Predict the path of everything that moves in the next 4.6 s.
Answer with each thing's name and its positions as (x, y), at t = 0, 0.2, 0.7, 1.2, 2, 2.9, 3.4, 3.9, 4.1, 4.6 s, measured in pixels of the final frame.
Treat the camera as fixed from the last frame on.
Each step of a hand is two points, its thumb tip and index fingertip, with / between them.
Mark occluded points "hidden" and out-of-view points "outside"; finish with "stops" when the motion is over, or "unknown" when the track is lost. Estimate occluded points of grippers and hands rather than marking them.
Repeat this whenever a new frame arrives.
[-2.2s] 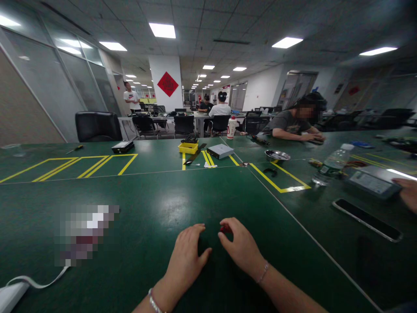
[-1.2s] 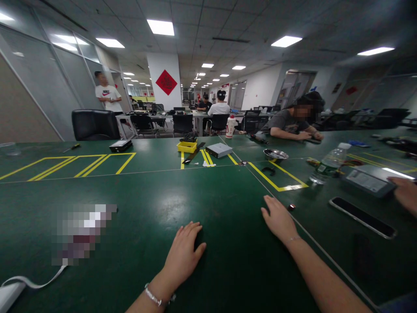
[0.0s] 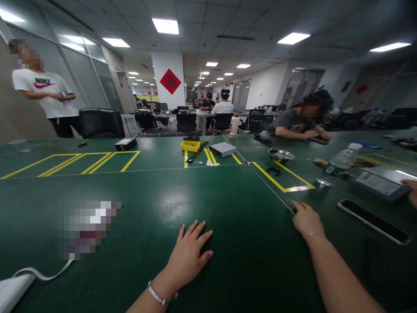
small red plastic cap: (297, 210) (297, 210) (297, 210) (297, 210) hidden (234, 217) (214, 233) (211, 234) (209, 232) (207, 231)
small black and silver component: (295, 207) (295, 206) (293, 206) (267, 213) (200, 232) (198, 231) (204, 235) stops
right hand: (298, 213)/(292, 202) (297, 212)/(290, 206) (294, 204)/(292, 203) (225, 233)/(216, 227) (293, 209)/(295, 205) (235, 218)/(231, 215) (214, 229)/(210, 231) (211, 230)/(210, 234) (215, 229)/(207, 233) (210, 234)/(203, 234)

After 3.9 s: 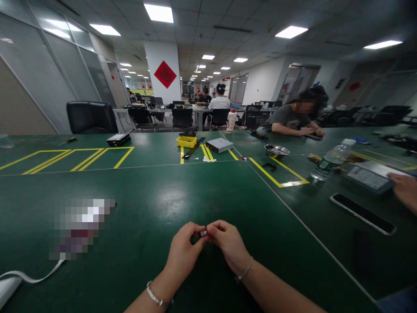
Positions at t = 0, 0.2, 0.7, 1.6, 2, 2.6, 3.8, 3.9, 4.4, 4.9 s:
small red plastic cap: (208, 231) (206, 229) (204, 227) hidden hidden (289, 203) stops
small black and silver component: (203, 233) (201, 232) (200, 232) hidden hidden (286, 204) hidden hidden (282, 198) (254, 209)
left hand: (204, 237)/(206, 235) (202, 234)/(202, 235) (202, 234)/(201, 235) (197, 231)/(196, 221) (196, 233)/(198, 224) (200, 236)/(205, 226) (203, 245)/(208, 226) (203, 245)/(208, 226) (203, 241)/(208, 230) (207, 236)/(211, 233)
right hand: (208, 226)/(207, 231) (212, 225)/(203, 229) (207, 230)/(199, 231) (263, 200)/(264, 195) (286, 203)/(287, 200) (227, 223)/(226, 205) (288, 208)/(280, 200) (289, 205)/(282, 201) (283, 197)/(280, 194) (211, 237)/(202, 235)

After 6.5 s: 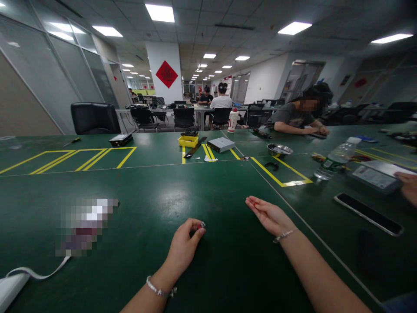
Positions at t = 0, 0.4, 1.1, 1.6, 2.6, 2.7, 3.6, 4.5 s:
small red plastic cap: (250, 202) (214, 222) (208, 224) (208, 227) (214, 233) (215, 230) hidden hidden
left hand: (202, 228)/(204, 227) (202, 231)/(203, 228) (204, 233)/(205, 230) (203, 233)/(206, 230) (204, 240)/(208, 238) (204, 240)/(208, 233) (200, 235)/(204, 227) (212, 247)/(210, 222)
right hand: (255, 206)/(252, 196) (217, 217)/(213, 218) (208, 226)/(207, 220) (209, 230)/(204, 217) (202, 238)/(200, 231) (208, 234)/(205, 225) (287, 200)/(288, 196) (278, 204)/(272, 192)

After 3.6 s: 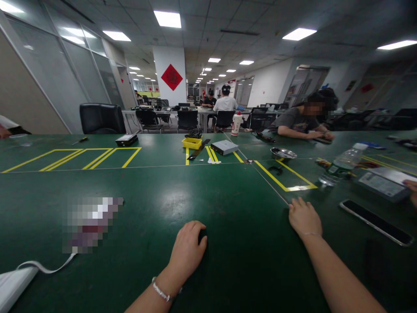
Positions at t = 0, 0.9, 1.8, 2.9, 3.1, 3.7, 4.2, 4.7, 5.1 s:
small red plastic cap: hidden hidden hidden hidden hidden hidden (219, 226) (215, 225) (211, 232)
small black and silver component: hidden hidden (294, 205) (209, 233) (208, 232) (207, 230) (206, 230) (209, 231) hidden
left hand: (203, 237)/(207, 229) (215, 249)/(214, 224) (211, 248)/(213, 227) (207, 234)/(209, 232) (206, 232)/(209, 231) (205, 231)/(207, 230) (204, 232)/(208, 229) (208, 233)/(211, 230) (210, 238)/(213, 235)
right hand: (291, 205)/(292, 200) (281, 208)/(276, 196) (296, 205)/(292, 203) (288, 204)/(290, 195) (299, 211)/(299, 209) (265, 210)/(262, 210) (220, 229)/(217, 221) (216, 228)/(214, 223) (216, 233)/(208, 233)

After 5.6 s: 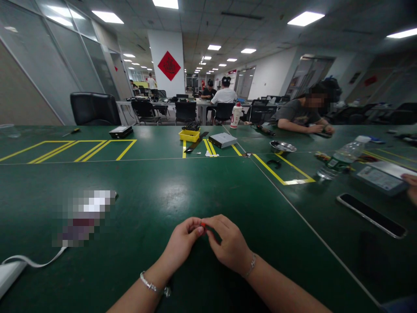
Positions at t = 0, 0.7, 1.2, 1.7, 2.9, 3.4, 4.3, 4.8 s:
small red plastic cap: (203, 224) (204, 226) (212, 218) (296, 202) hidden hidden (300, 206) (300, 206)
small black and silver component: hidden (207, 231) (212, 221) (293, 202) hidden hidden hidden (202, 226)
left hand: (204, 228)/(206, 227) (205, 227)/(209, 226) (204, 227)/(207, 222) (196, 222)/(199, 218) (204, 237)/(208, 219) (201, 238)/(207, 221) (204, 229)/(205, 216) (201, 224)/(203, 222)
right hand: (212, 233)/(199, 223) (209, 232)/(203, 225) (217, 223)/(210, 214) (292, 203)/(294, 201) (279, 201)/(273, 189) (296, 204)/(290, 200) (213, 227)/(205, 226) (267, 196)/(269, 187)

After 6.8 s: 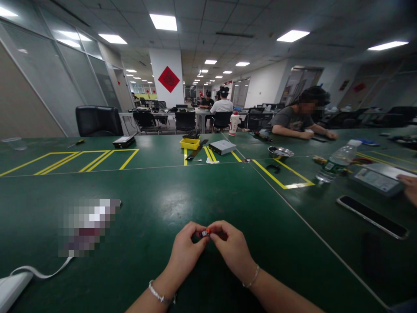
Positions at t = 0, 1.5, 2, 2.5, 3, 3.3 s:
small red plastic cap: (208, 230) (206, 232) (248, 203) (270, 205) (294, 206) (294, 206)
small black and silver component: (204, 233) (203, 233) (246, 207) (268, 207) (292, 208) (292, 208)
left hand: (206, 237)/(207, 235) (203, 237)/(204, 237) (204, 235)/(204, 226) (202, 237)/(205, 231) (206, 243)/(208, 222) (210, 249)/(212, 226)
right hand: (213, 235)/(208, 230) (208, 237)/(207, 231) (248, 205)/(245, 202) (295, 204)/(291, 202) (229, 225)/(223, 210) (235, 219)/(228, 206)

